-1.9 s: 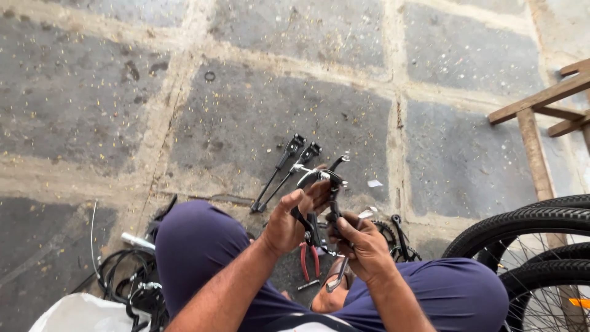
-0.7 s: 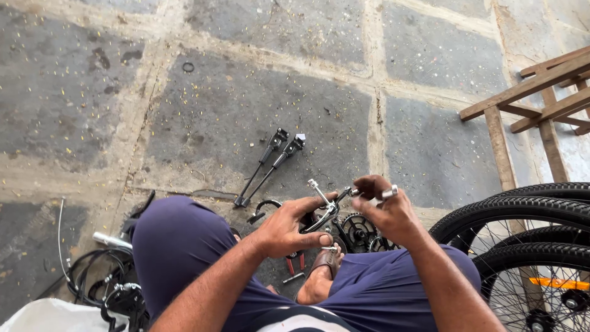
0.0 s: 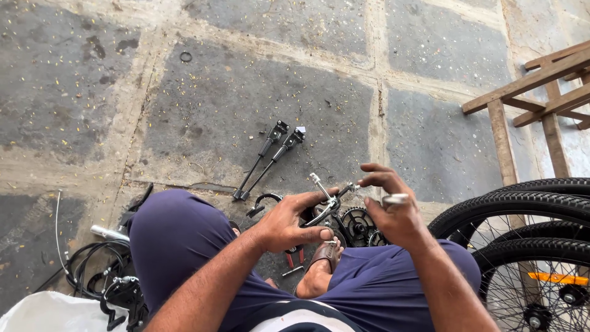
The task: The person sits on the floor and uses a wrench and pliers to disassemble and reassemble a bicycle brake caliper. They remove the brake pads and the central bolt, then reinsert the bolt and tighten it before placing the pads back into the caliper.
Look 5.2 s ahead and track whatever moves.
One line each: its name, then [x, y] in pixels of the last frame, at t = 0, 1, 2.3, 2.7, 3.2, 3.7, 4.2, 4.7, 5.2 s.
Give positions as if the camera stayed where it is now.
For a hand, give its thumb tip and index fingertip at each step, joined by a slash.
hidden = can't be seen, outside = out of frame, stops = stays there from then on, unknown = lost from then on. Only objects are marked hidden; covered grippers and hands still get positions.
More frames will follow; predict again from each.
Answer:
black bicycle brake caliper: [326, 208] [331, 219] [319, 212] [325, 222] [329, 225] [326, 226] [328, 221] [331, 214] [332, 208]
silver offset ring wrench: [393, 201] [389, 212] [389, 207] [390, 167] [401, 185] [384, 209] [399, 219] [357, 234] [357, 225]
left hand: [330, 239]/[336, 191] [328, 247]/[343, 205] [300, 188]/[333, 193] [324, 207]/[339, 202] [330, 214]/[344, 210] [318, 201]/[345, 211] [322, 202]/[345, 205] [337, 230]/[344, 193] [332, 224]/[341, 191]
right hand: [365, 195]/[363, 181] [364, 198]/[374, 208] [358, 208]/[358, 196] [368, 206]/[350, 202] [355, 225]/[357, 213] [347, 218]/[350, 210] [346, 228]/[366, 215] [345, 215]/[350, 212] [339, 222]/[347, 227]

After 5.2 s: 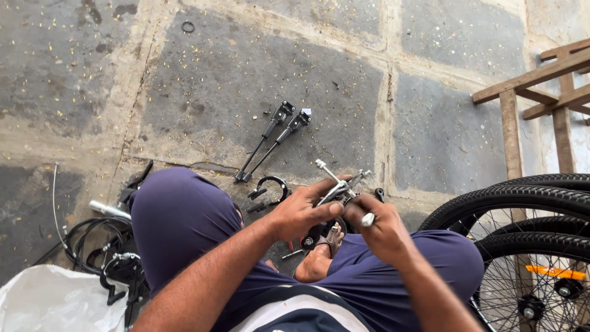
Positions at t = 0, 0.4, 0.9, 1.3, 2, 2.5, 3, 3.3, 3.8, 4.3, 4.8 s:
black bicycle brake caliper: [338, 195] [336, 199] [332, 212] [328, 190] [328, 223] [312, 181] [313, 201] [325, 212] [332, 208] [332, 222] [326, 194]
silver offset ring wrench: [363, 213] [423, 175] [410, 182] [426, 207] [385, 219] [371, 217] [377, 227] [383, 228] [371, 222] [385, 221] [403, 227]
left hand: [340, 211]/[349, 178] [343, 209]/[351, 179] [340, 212]/[351, 192] [312, 177]/[349, 180] [331, 247]/[345, 215] [327, 212]/[324, 186] [320, 242]/[328, 218] [330, 244]/[340, 214] [336, 230]/[341, 200] [337, 207]/[352, 204] [326, 180]/[341, 181]
right hand: [345, 209]/[352, 214] [370, 208]/[369, 200] [355, 210]/[361, 201] [373, 221]/[386, 208] [364, 237]/[339, 220] [344, 205]/[345, 201] [327, 232]/[335, 233] [345, 229]/[349, 215] [340, 219]/[351, 192] [344, 213]/[351, 195] [358, 217]/[370, 218]

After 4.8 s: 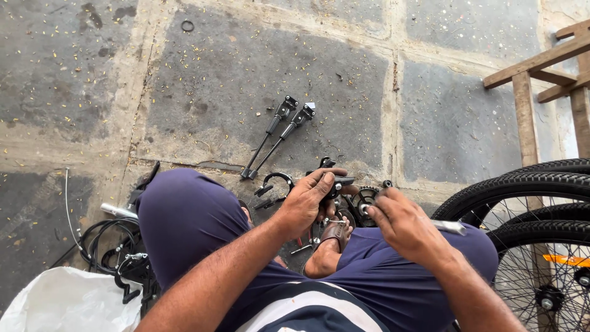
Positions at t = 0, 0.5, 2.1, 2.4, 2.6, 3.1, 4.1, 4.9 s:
black bicycle brake caliper: [332, 189] [319, 184] hidden hidden [311, 187] [307, 177] [323, 202] [314, 161]
silver offset ring wrench: [412, 219] [385, 185] hidden hidden [388, 169] [384, 183] [364, 220] [359, 211]
right hand: [365, 211]/[377, 211] [342, 197]/[341, 195] unknown

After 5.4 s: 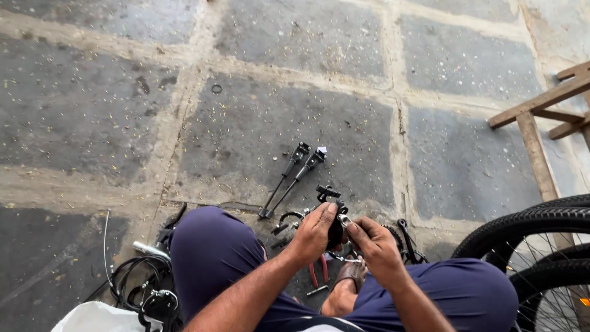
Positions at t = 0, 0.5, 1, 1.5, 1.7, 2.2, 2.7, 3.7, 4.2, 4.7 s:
black bicycle brake caliper: [334, 219] [334, 247] [336, 254] [336, 242] [338, 236] [337, 240] [343, 225] [329, 234] [323, 223] [311, 218]
silver offset ring wrench: [367, 242] [403, 248] [412, 240] [403, 235] [402, 228] [377, 247] [379, 240] [394, 250] [380, 188] [392, 207]
left hand: [332, 204]/[340, 217] [352, 241]/[343, 257] [347, 223]/[359, 256] [343, 215]/[341, 247] [344, 221]/[335, 252] [336, 214]/[339, 243] [335, 207]/[351, 214] [331, 203]/[344, 215] [339, 213]/[340, 217] [343, 215]/[339, 216]
right hand: [351, 227]/[345, 233] [355, 270]/[371, 264] [360, 265]/[376, 255] [348, 255]/[368, 245] [352, 245]/[367, 234] [354, 251]/[341, 231] [355, 228]/[360, 210] [351, 232]/[363, 227] [353, 231]/[356, 229] [352, 238]/[358, 237]

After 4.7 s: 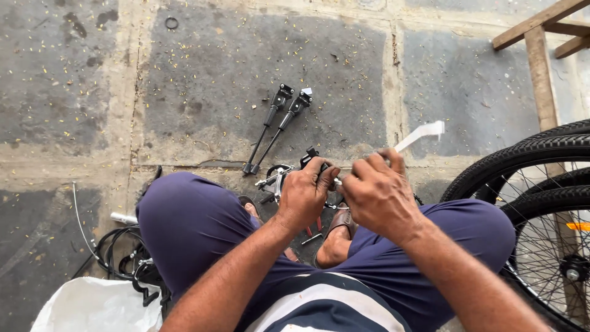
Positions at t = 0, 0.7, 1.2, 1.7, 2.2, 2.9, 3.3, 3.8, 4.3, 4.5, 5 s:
black bicycle brake caliper: [300, 173] [290, 173] [285, 174] [294, 176] [313, 168] [25, 221] [143, 290] [135, 294] [143, 297] stops
silver offset ring wrench: [389, 154] [349, 202] [350, 204] [363, 200] [358, 186] [353, 170] [344, 185] [315, 191] [340, 175] [337, 200] [343, 216]
black bicycle brake caliper: [275, 180] [275, 180] [275, 180] [275, 180] [275, 180] [275, 180] [275, 180] [287, 180] [313, 142] [316, 161] [318, 190]
left hand: [336, 168]/[331, 168] [340, 169]/[327, 169] [342, 175]/[330, 177] [349, 171]/[336, 172] [364, 167]/[355, 167] [52, 219]/[52, 223] [152, 274]/[137, 273] [140, 273]/[134, 273] [249, 161]/[253, 153] [280, 142]/[297, 141] [305, 159]/[316, 149]
right hand: [346, 191]/[352, 190] [339, 190]/[336, 197] [336, 191]/[334, 196] [348, 191]/[351, 193] [355, 172]/[356, 163] [327, 164]/[335, 160] [319, 183]/[314, 169] [276, 185]/[283, 170] [328, 143]/[322, 143] [334, 157]/[323, 159] [329, 181]/[323, 186]

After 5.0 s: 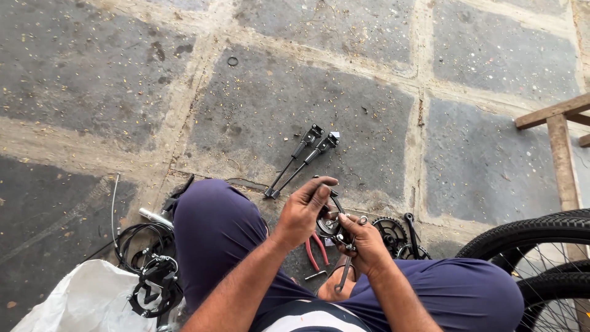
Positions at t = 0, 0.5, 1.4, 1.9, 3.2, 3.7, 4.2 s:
silver offset ring wrench: [350, 255] [361, 219] [376, 217] [380, 226] [387, 181] [351, 232] [350, 232]
black bicycle brake caliper: [332, 218] [330, 215] [331, 203] [332, 218] [330, 210] [326, 207] [324, 202]
left hand: [325, 189]/[336, 183] [325, 191]/[326, 185] [323, 191]/[340, 190] [324, 188]/[340, 191] [328, 196]/[339, 194] [328, 198]/[337, 194] [332, 200]/[340, 193]
right hand: [342, 217]/[336, 221] [339, 204]/[335, 199] [344, 212]/[338, 196] [345, 212]/[346, 202] [348, 215]/[352, 212] [339, 214]/[338, 216] [339, 212]/[335, 213]

